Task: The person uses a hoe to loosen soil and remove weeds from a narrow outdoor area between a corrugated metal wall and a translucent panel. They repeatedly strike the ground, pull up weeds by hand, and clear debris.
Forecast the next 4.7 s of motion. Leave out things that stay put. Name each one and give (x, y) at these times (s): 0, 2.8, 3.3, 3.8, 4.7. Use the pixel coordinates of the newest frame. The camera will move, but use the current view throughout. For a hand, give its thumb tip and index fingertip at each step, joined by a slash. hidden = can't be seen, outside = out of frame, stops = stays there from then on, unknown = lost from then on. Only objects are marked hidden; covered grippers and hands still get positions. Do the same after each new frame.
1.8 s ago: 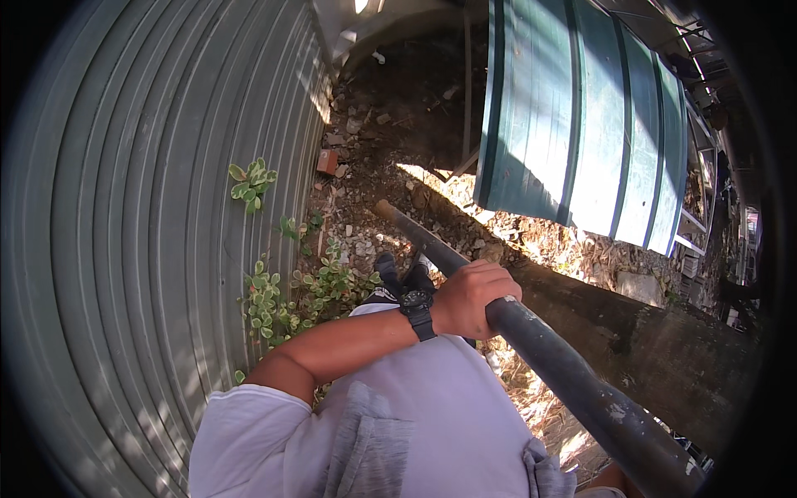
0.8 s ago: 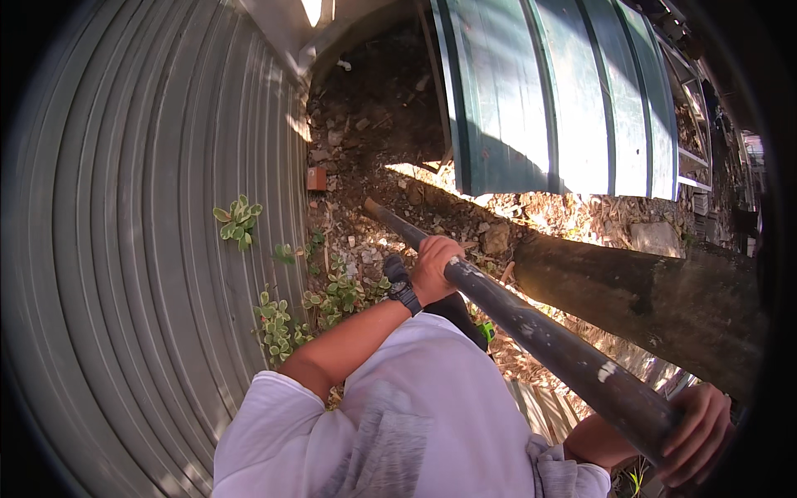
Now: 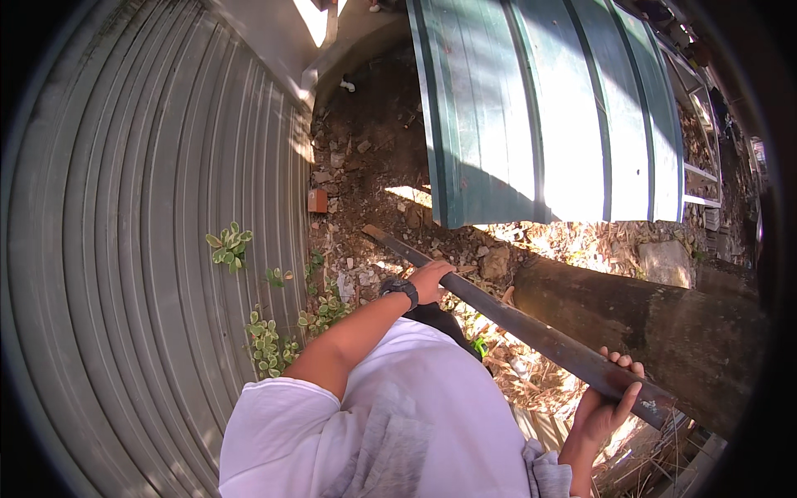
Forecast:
long dark metal digging bar: (498, 311) (473, 430) (451, 410) (477, 399) (454, 390)
left hand: (446, 291)/(454, 271) (447, 406)/(463, 395) (417, 364)/(426, 363) (447, 369)/(457, 359) (428, 367)/(436, 363)

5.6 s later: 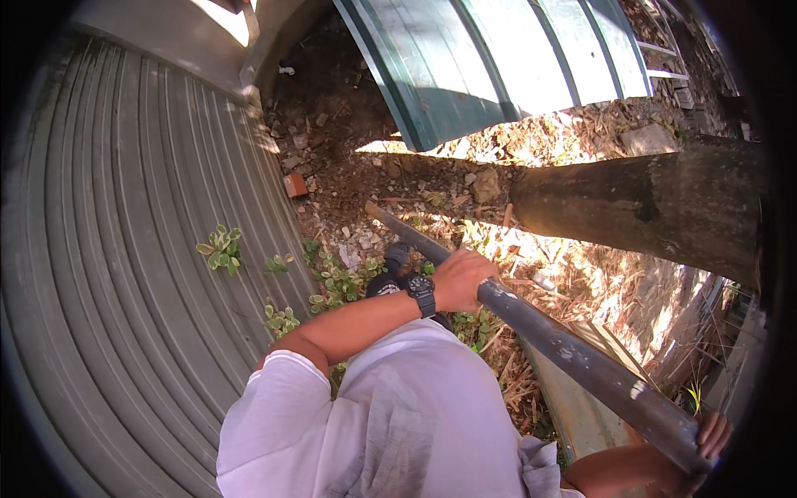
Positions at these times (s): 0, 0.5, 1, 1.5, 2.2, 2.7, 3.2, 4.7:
long dark metal digging bar: (517, 312) (495, 314) (508, 321) (465, 232) (110, 287) (346, 428) (441, 368) (303, 375)
left hand: (478, 295)/(489, 282) (448, 288)/(457, 282) (458, 293)/(468, 281) (412, 232)/(415, 206) (158, 327)/(122, 297) (372, 492)/(357, 494) (492, 456)/(475, 467) (567, 364)/(562, 362)

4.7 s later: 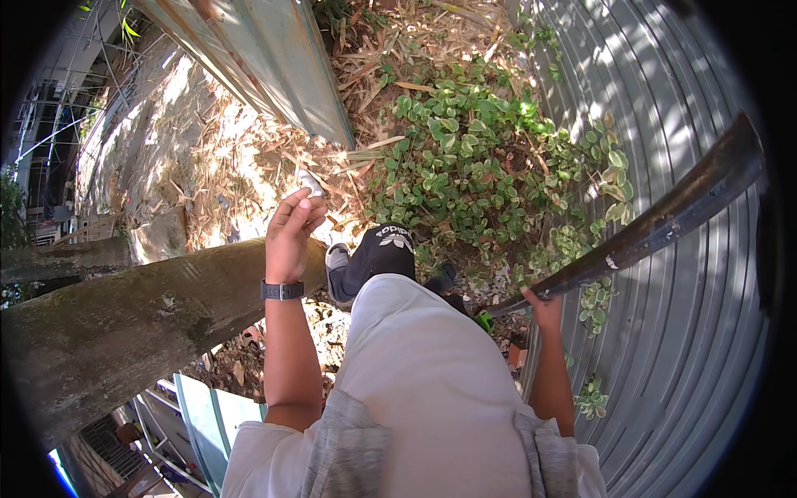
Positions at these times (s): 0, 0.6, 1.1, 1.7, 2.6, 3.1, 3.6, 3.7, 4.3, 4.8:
long dark metal digging bar: (610, 256) (364, 208) (374, 229) (446, 248) (424, 159) (450, 221) (488, 197) (471, 195) (440, 187) (497, 200)
left hand: (303, 202)/(308, 190) (277, 175)/(335, 122) (270, 203)/(302, 186) (379, 231)/(430, 196) unknown
right hand: (525, 290)/(533, 286) (419, 276)/(443, 266) (414, 277)/(442, 275) (447, 290)/(468, 281) (403, 168)/(436, 155) (451, 270)/(465, 261) (455, 224)/(477, 212) (465, 236)/(479, 225) (421, 220)/(442, 209) (480, 243)/(497, 237)

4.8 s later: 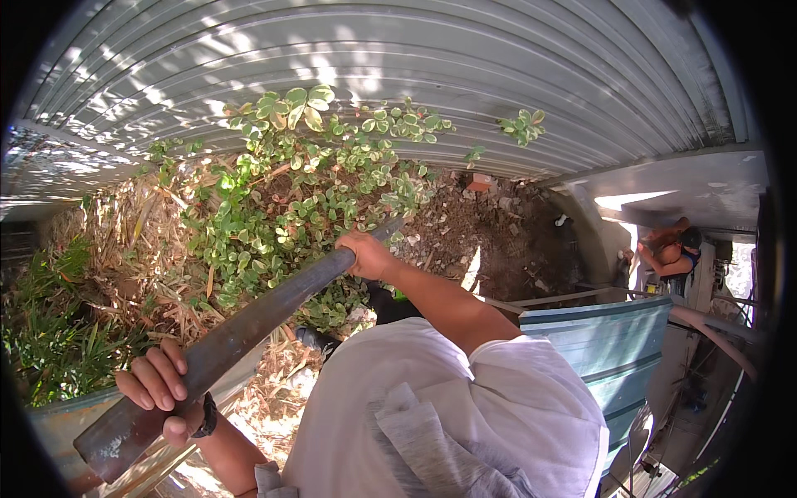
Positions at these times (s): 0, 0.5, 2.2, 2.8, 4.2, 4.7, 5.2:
long dark metal digging bar: (286, 296) (278, 308) (270, 302) (278, 327) (263, 315) (261, 346) (253, 366)
left hand: (183, 433)/(146, 402) (141, 401)/(137, 394) unknown
right hand: (343, 266)/(337, 251) (332, 285)/(320, 277) (311, 291)/(296, 268) (325, 312)/(314, 296) (302, 307)/(292, 287) (321, 308)/(308, 299) (324, 320)/(312, 310)

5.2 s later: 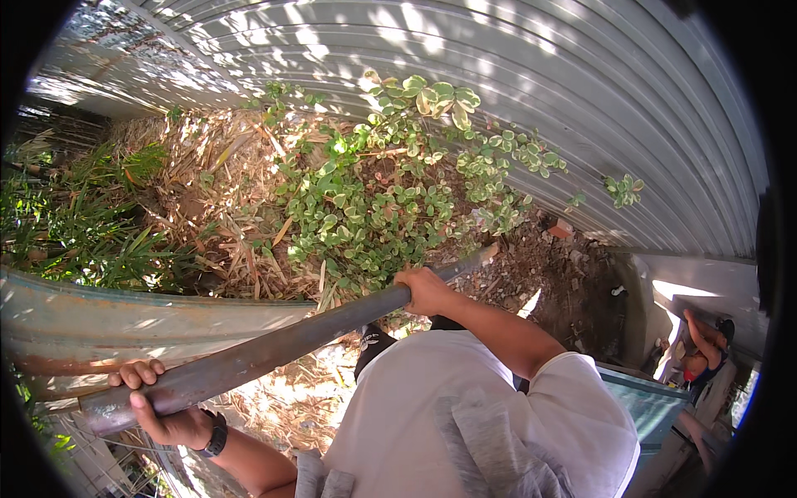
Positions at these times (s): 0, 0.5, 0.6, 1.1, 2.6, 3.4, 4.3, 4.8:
long dark metal digging bar: (336, 321) (358, 295) (358, 283) (345, 284) (345, 284) (350, 279) (330, 311) (386, 265)
left hand: (132, 397)/(115, 375) (102, 393)/(83, 361) (143, 388)/(123, 354) (132, 341)/(137, 328) (190, 340)/(171, 326) (165, 332)/(161, 319) unknown
right hand: (404, 303)/(397, 290) (385, 288)/(381, 268) (408, 263)/(408, 249) (391, 281)/(382, 269) (402, 276)/(399, 258) (387, 276)/(385, 260) (347, 322)/(339, 297) (423, 261)/(423, 244)

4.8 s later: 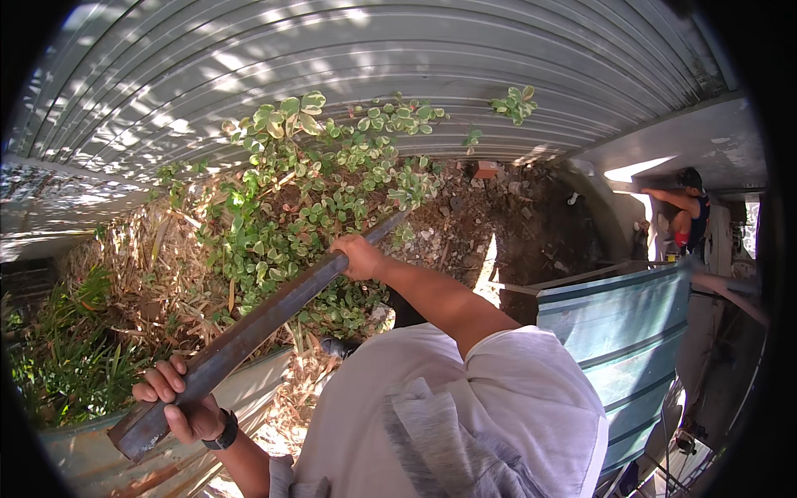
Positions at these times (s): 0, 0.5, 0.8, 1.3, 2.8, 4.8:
long dark metal digging bar: (293, 295) (297, 278) (306, 295) (292, 317) (260, 309) (270, 349)
left hand: (169, 414)/(152, 399) (137, 393)/(129, 371) (190, 482)/(155, 442) (139, 442)/(150, 435) (78, 404)/(73, 392) (115, 484)/(86, 462)
right hand: (345, 268)/(337, 254) (347, 262)/(341, 246) (345, 269)/(343, 249) (333, 301)/(326, 301) (310, 287)/(300, 269) (315, 331)/(294, 315)

